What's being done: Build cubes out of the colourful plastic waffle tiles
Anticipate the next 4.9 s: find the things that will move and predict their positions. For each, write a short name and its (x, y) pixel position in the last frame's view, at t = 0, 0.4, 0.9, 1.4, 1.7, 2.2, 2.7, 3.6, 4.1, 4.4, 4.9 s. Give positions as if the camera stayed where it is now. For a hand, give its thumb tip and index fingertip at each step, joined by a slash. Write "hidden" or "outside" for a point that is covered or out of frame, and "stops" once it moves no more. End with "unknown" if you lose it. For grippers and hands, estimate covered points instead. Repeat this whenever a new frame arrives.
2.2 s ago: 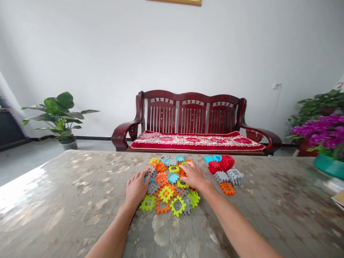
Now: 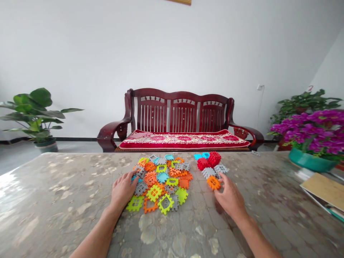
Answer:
stack of grey waffle tiles: (221, 170) (221, 170) (221, 170) (221, 170) (221, 170) (221, 170) (222, 172) (223, 170) (225, 165) stops
right hand: (218, 189)/(219, 174) (219, 188)/(222, 175) (215, 186)/(221, 173) (214, 186)/(221, 173) (215, 186)/(220, 174) (217, 184)/(224, 174) (219, 178)/(229, 168) (222, 175)/(230, 166) (223, 169)/(231, 161) (222, 168)/(231, 160) (212, 173)/(220, 167)

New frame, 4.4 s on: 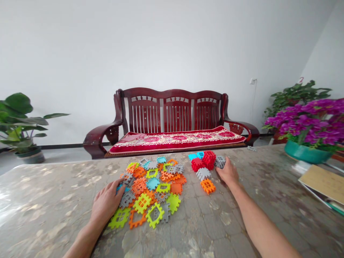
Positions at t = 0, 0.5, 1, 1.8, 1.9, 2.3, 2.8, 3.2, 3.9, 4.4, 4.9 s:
orange waffle tile: (207, 186) (207, 186) (207, 186) (207, 186) (207, 186) (207, 186) (218, 196) (217, 187) (206, 183) (202, 176) (203, 177)
light grey waffle tile: (204, 173) (204, 173) (202, 172) (220, 173) (222, 173) (224, 170) stops
right hand: (218, 167)/(226, 158) (207, 174)/(216, 166) (202, 177)/(209, 165) (221, 178)/(229, 167) (223, 178)/(231, 167) (224, 174)/(234, 163) (219, 196)/(220, 179) (220, 190)/(220, 178) (207, 185)/(208, 179) (201, 179)/(205, 170) (192, 182)/(189, 177)

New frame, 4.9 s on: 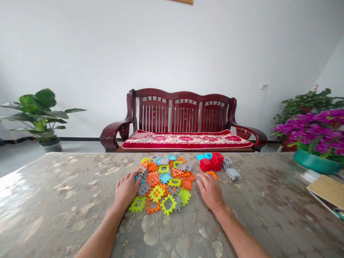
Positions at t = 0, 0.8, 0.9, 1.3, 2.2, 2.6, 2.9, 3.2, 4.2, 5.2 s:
orange lattice tile: hidden hidden (186, 173) (188, 175) (195, 182) (209, 173) (210, 176) (210, 175) (217, 175) (221, 177)
right hand: (201, 180)/(197, 176) (188, 175)/(186, 176) (188, 174)/(186, 177) (191, 170)/(188, 171) (196, 188)/(194, 176) (212, 178)/(210, 164) (218, 179)/(214, 167) (208, 176)/(213, 168) (218, 178)/(221, 174) (202, 181)/(198, 179)

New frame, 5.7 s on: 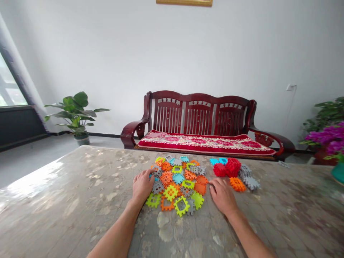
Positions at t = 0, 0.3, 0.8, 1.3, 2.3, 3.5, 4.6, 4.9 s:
grey waffle tile: (157, 171) (157, 171) (157, 171) (157, 172) (159, 170) (186, 182) (250, 167) (249, 167)
left hand: (152, 176)/(154, 172) (147, 178)/(152, 174) (152, 175)/(152, 172) (151, 176)/(153, 170) (156, 173)/(156, 173) (187, 187)/(181, 185) (142, 172)/(141, 167) (144, 172)/(144, 168)
right hand: (212, 186)/(209, 185) (214, 183)/(211, 181) (213, 182)/(209, 180) (212, 181)/(208, 179) (212, 181)/(207, 179) (187, 190)/(185, 173) (245, 169)/(253, 162) (246, 170)/(251, 162)

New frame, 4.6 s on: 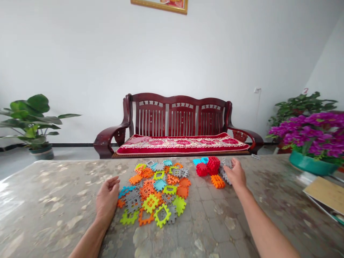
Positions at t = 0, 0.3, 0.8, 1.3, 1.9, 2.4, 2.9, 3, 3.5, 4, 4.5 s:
left hand: (118, 183)/(118, 178) (121, 183)/(121, 178) (121, 183)/(122, 179) (130, 184)/(132, 181) (136, 199)/(136, 191) (138, 192)/(137, 193) (139, 190)/(140, 185) (139, 190)/(139, 185) (138, 191)/(139, 189) (138, 190)/(139, 185) (141, 190)/(140, 183)
right hand: (224, 166)/(231, 158) (226, 166)/(230, 158) (227, 165)/(229, 156) (187, 182)/(182, 174) (184, 186)/(180, 184) stops

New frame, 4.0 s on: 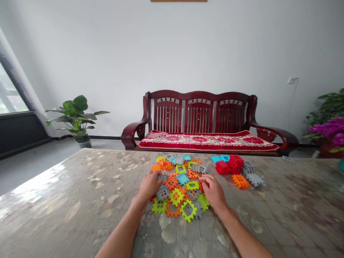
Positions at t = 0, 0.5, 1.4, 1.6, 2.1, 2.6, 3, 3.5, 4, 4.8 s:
grey lattice tile: (162, 177) (161, 178) (160, 174) (163, 173) (178, 184) (179, 184) (183, 181) (189, 182) (232, 157) (251, 164)
left hand: (160, 180)/(161, 176) (162, 180)/(162, 174) (160, 177)/(162, 173) (165, 174)/(166, 172) (173, 180)/(175, 175) (177, 190)/(179, 176) (185, 189)/(183, 178) (190, 184)/(183, 183) (154, 167)/(153, 164) (149, 173)/(149, 171)
right hand: (205, 183)/(199, 180) (205, 183)/(199, 180) (205, 183)/(199, 181) (205, 183)/(199, 181) (206, 183)/(198, 180) (205, 183)/(198, 180) (192, 192)/(189, 176) (192, 191)/(188, 180) (231, 163)/(237, 156) (247, 164)/(255, 158)

